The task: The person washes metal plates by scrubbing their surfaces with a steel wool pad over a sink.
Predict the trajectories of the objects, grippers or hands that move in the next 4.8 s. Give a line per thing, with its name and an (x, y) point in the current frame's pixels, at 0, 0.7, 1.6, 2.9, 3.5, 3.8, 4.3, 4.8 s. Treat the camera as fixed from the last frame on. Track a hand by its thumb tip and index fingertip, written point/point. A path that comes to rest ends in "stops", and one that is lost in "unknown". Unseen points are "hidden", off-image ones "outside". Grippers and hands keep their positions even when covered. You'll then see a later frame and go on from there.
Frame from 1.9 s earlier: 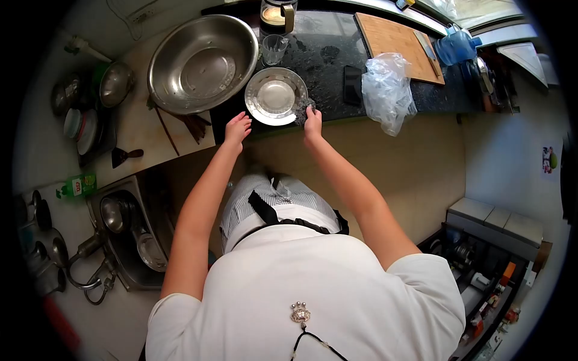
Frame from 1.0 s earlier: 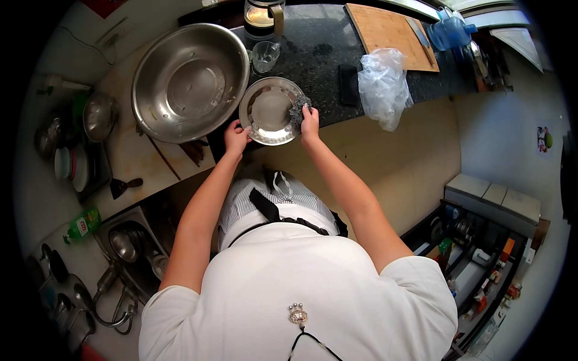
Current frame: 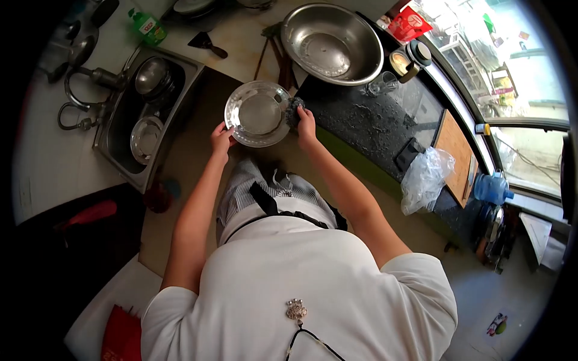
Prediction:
round metal plate: (258, 114) (143, 116) (121, 129) (110, 131) (107, 125) stops
steel wool pad: (294, 112) (171, 100) (123, 111) (107, 114) (93, 128) (103, 108) (95, 110) (102, 102)
left hand: (233, 128)/(229, 121) (138, 139)/(134, 131) (127, 145)/(126, 141) (121, 147)/(115, 144) (114, 147)/(110, 141) stops
right hand: (299, 105)/(296, 108) (171, 91)/(173, 95) (124, 117)/(124, 106) (116, 111)/(108, 111) (100, 131)/(92, 130) (107, 112)/(101, 109) (100, 119)/(92, 117) (104, 108)/(97, 106)

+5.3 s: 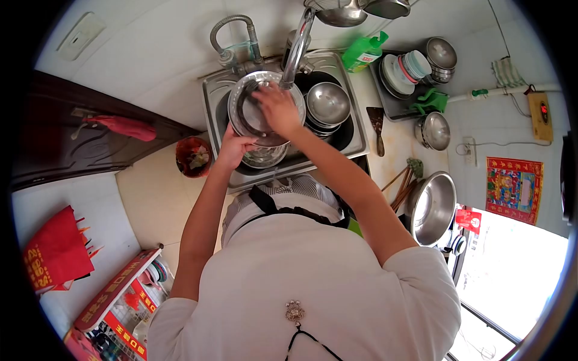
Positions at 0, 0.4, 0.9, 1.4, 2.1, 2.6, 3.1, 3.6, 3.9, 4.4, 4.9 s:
round metal plate: (266, 108) (263, 108) (268, 107) (259, 110) (236, 111) (247, 109) (260, 108) (269, 106) (271, 107) (279, 114) (277, 110)
steel wool pad: (257, 92) (240, 110) (259, 92) (250, 105) (254, 127) (252, 137) (278, 123) (275, 146) (266, 141) (246, 106) (252, 130)
left hand: (251, 138)/(244, 118) (251, 139)/(242, 118) (254, 138)/(248, 117) (250, 139)/(243, 121) (232, 133)/(223, 124) (234, 132)/(241, 127) (246, 132)/(258, 124) (238, 137)/(257, 120) (239, 136)/(259, 127) (275, 138)/(263, 127) (274, 142)/(262, 126)
right hand: (264, 106)/(257, 94) (253, 122)/(244, 114) (264, 103)/(266, 87) (258, 115)/(253, 101) (272, 136)/(258, 125) (264, 145)/(254, 132) (291, 132)/(280, 122) (294, 150)/(280, 145) (280, 147)/(268, 139) (256, 120)/(244, 107) (262, 133)/(244, 127)

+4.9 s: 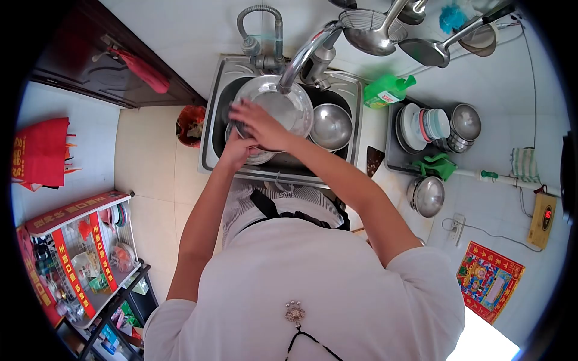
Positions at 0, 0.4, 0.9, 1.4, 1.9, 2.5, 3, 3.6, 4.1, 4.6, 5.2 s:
round metal plate: (273, 112) (254, 104) (254, 129) (262, 123) (260, 123) (280, 120) (330, 134) (360, 124) (381, 103) (379, 102) (359, 118)
steel wool pad: (238, 121) (262, 135) (277, 132) (283, 105) (258, 96) (308, 115) (339, 123) (375, 135) (393, 108) (390, 108) (351, 109)
left hand: (256, 141)/(253, 122) (238, 124)/(241, 118) (233, 119)/(241, 126) (251, 141)/(247, 137) (255, 142)/(256, 129) (268, 148)/(276, 136) (300, 134)/(305, 130) (345, 135)/(347, 124) (363, 114)/(363, 102) (361, 113)/(360, 99) (338, 134)/(339, 119)
right hand: (248, 128)/(232, 116) (274, 144)/(256, 141) (279, 139)/(272, 129) (278, 114)/(277, 100) (262, 106)/(258, 94) (317, 103)/(304, 103) (353, 148)/(357, 139) (373, 131)/(382, 127) (411, 75)/(405, 77) (415, 77)/(414, 73) (353, 120)/(353, 103)

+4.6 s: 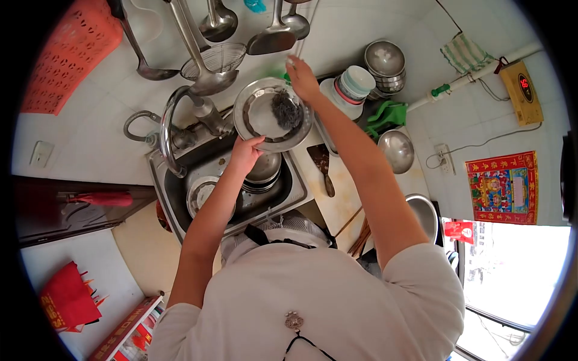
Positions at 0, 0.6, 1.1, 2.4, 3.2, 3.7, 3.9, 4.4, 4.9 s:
round metal plate: (273, 114) (262, 143) (209, 182) (187, 193) (187, 205) (191, 201) (180, 199) (181, 195) (177, 181)
steel wool pad: (286, 111) (248, 142) (203, 204) (160, 204) (161, 181) (155, 208) (159, 223) (159, 211) (165, 211)
left hand: (262, 137)/(256, 124) (252, 170)/(248, 155) (210, 214)/(202, 198) (184, 226)/(179, 208) (176, 231)/(178, 209) (174, 224)/(178, 214) (155, 212)/(165, 214) (155, 203)/(168, 206) (163, 198)/(176, 195)
right hand: (290, 65)/(289, 61) (256, 149)/(245, 136) (225, 207)/(208, 210) (174, 217)/(159, 209) (168, 198)/(155, 187) (163, 219)/(152, 210) (169, 236)/(160, 229) (170, 229)/(159, 219) (178, 225)/(166, 215)

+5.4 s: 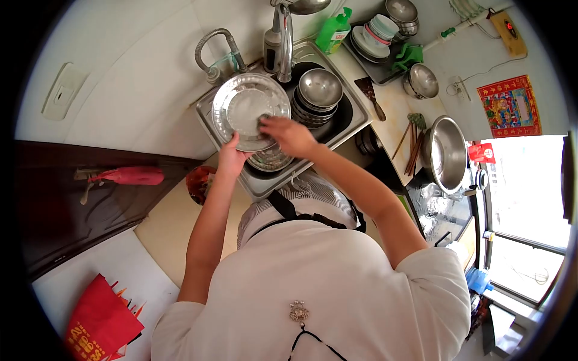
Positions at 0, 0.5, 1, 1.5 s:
round metal plate: (251, 112) (257, 124) (272, 131) (263, 123)
steel wool pad: (265, 124) (279, 109) (275, 101) (275, 130)
left hand: (236, 131)/(244, 127) (240, 134)/(243, 132) (255, 142)/(255, 139) (250, 138)/(250, 133)
right hand: (277, 136)/(264, 128) (287, 126)/(276, 114) (274, 118)/(270, 99) (278, 146)/(272, 129)

